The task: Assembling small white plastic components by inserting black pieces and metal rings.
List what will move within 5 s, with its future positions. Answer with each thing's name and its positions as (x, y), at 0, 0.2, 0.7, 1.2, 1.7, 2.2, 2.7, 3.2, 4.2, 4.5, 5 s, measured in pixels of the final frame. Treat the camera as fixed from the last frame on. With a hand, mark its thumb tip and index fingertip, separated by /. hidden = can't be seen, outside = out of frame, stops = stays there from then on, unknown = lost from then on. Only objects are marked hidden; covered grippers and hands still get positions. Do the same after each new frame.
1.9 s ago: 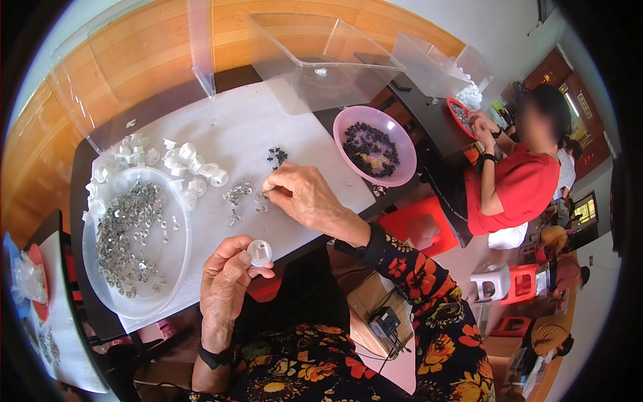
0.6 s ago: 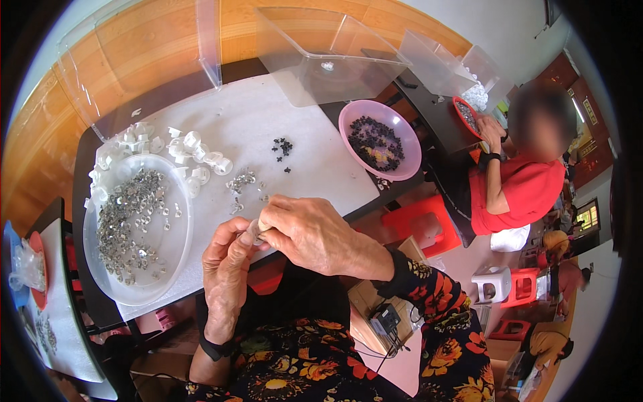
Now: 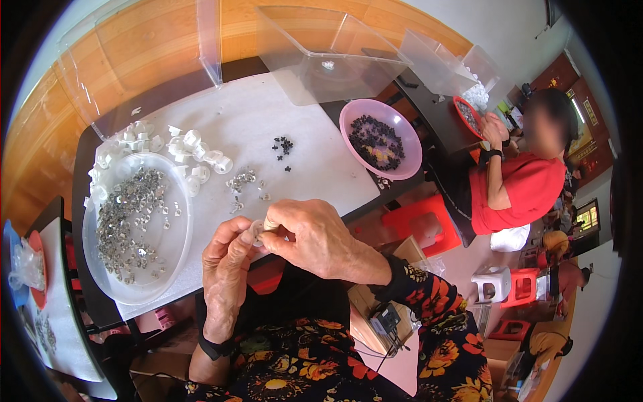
small black plastic piece: (287, 169) (287, 169) (287, 169) (287, 169) (287, 169) (287, 169) (287, 169) (277, 183) (248, 224) (244, 225) (250, 227)
left hand: (243, 235)/(249, 222) (235, 233)/(250, 224) (229, 232)/(249, 222) (244, 236)/(259, 223) (238, 232)/(258, 220) (245, 236)/(261, 227) (241, 237)/(256, 225) (238, 235)/(253, 222) (224, 226)/(246, 216) (229, 229)/(243, 214) (250, 235)/(258, 218)
right hand: (268, 235)/(281, 231) (268, 239)/(278, 233) (256, 243)/(256, 237) (265, 230)/(268, 226) (266, 235)/(265, 228) (262, 239)/(265, 234) (307, 164)/(303, 158) (288, 168)/(293, 166) (260, 220)/(260, 216) (258, 224)/(258, 219) (272, 236)/(266, 222)

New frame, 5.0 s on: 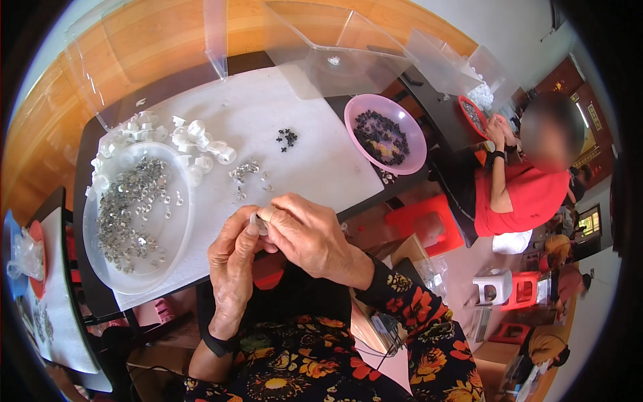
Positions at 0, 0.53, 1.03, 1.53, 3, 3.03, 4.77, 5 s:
white round plastic cap: (258, 223) (254, 223) (251, 218) (262, 174) (316, 63) stops
white round plastic cap: (227, 156) (227, 156) (227, 156) (227, 156) (254, 209) (254, 210) (267, 217) (265, 217)
left hand: (251, 226)/(260, 209) (247, 228)/(256, 210) (239, 221)/(248, 208) (241, 218)/(254, 196) (262, 225)/(253, 204) (263, 225)/(253, 205) (252, 221)/(262, 209) (253, 224)/(261, 208)
right hand: (273, 228)/(267, 212) (276, 226)/(267, 216) (269, 231)/(264, 220) (276, 180)/(280, 176) (270, 213)/(267, 202) (272, 210)/(269, 201) (274, 211)/(282, 212) (274, 209)/(285, 214)

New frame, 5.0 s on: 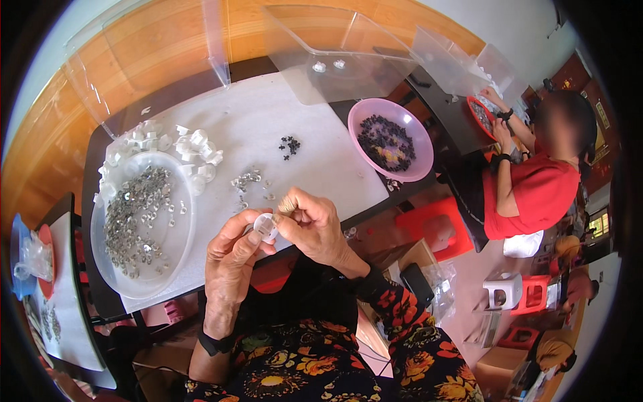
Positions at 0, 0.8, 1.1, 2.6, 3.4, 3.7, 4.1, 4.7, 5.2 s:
white round plastic cap: (265, 226) (240, 237) (242, 236) (257, 241) (259, 239) (264, 243) (262, 238) stops
small metal ring: hidden (271, 196) (259, 218) (263, 243) hidden hidden hidden hidden hidden
left hand: (253, 233)/(262, 218) (218, 232)/(239, 224) (222, 232)/(240, 222) (253, 250)/(262, 232) (241, 233)/(261, 225) (249, 238)/(265, 228) (244, 239)/(261, 227) (249, 241)/(264, 230) (240, 235)/(252, 221)
right hand: (275, 218)/(286, 223) (280, 195)/(276, 188) (269, 216)/(265, 211) (266, 241)/(267, 237) (273, 239)/(267, 233) (275, 244)/(270, 241) (302, 167)/(298, 162) (303, 177)/(308, 175) (300, 182)/(299, 180)

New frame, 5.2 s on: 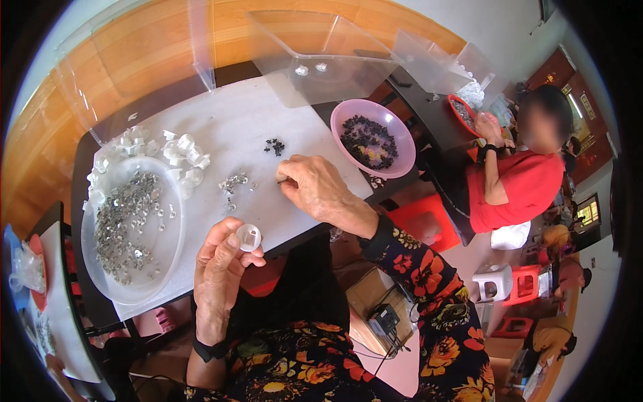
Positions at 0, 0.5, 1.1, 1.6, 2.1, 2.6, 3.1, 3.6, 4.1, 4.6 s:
small black plastic piece: hidden (280, 182) (241, 226) (241, 229) (245, 230) (254, 234) stops
left hand: (230, 236)/(241, 222) (233, 236)/(245, 218) (221, 234)/(238, 219) (230, 234)/(246, 218) (242, 235)/(253, 220) (235, 237)/(249, 223) (234, 237)/(251, 225) (233, 233)/(253, 222) (232, 235)/(253, 225) (238, 236)/(259, 224)
right hand: (286, 183)/(285, 180) (288, 185)/(291, 184) (255, 225)/(254, 219) (255, 229)/(255, 226) (262, 247)/(255, 228) (266, 232)/(264, 226) (258, 231)/(264, 232) (265, 234)/(264, 225) (260, 256)/(252, 232) (264, 233)/(267, 226)

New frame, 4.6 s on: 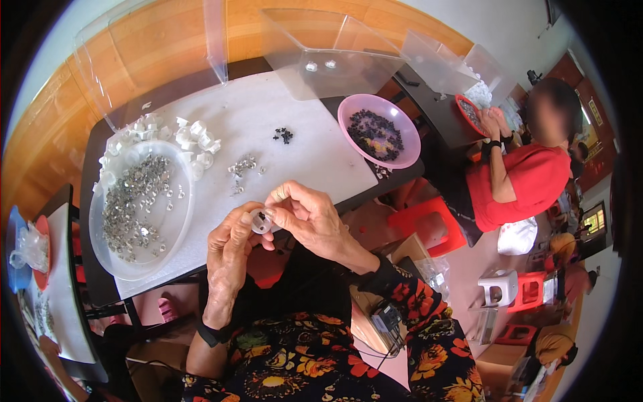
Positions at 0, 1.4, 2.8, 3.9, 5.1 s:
white round plastic cap: (261, 221) (312, 83) (321, 67) stops
white round plastic cap: (213, 146) (213, 146) (254, 205) (262, 223) (250, 226)
left hand: (243, 216)/(265, 207) (244, 216)/(264, 202) (239, 206)/(251, 195) (248, 216)/(252, 205) (234, 225)/(246, 215)
right hand: (268, 214)/(272, 208) (311, 79)/(313, 79) (264, 206)/(266, 205) (261, 211)/(264, 205) (274, 165)/(270, 161)

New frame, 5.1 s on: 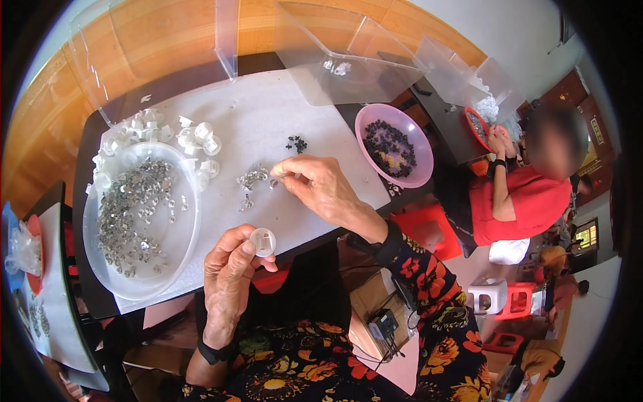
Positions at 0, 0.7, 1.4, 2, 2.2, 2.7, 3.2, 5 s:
white round plastic cap: (262, 242) (258, 236) (266, 238) (255, 244) (255, 242) (259, 245) (267, 242) (276, 243)
small metal ring: (273, 183) (276, 220) hidden hidden hidden hidden hidden hidden
left hand: (249, 245)/(261, 234) (243, 242)/(254, 227) (259, 242)/(262, 226) (234, 235)/(254, 225) (233, 231)/(257, 225) (240, 235)/(260, 228) (268, 250)/(266, 228) (267, 241)/(280, 232)
right hand: (290, 177)/(285, 172) (283, 218)/(286, 213) (277, 240)/(283, 236) (268, 250)/(265, 243) (268, 251)/(258, 244) (269, 251)/(265, 246) (275, 238)/(277, 234) (297, 143)/(295, 141)

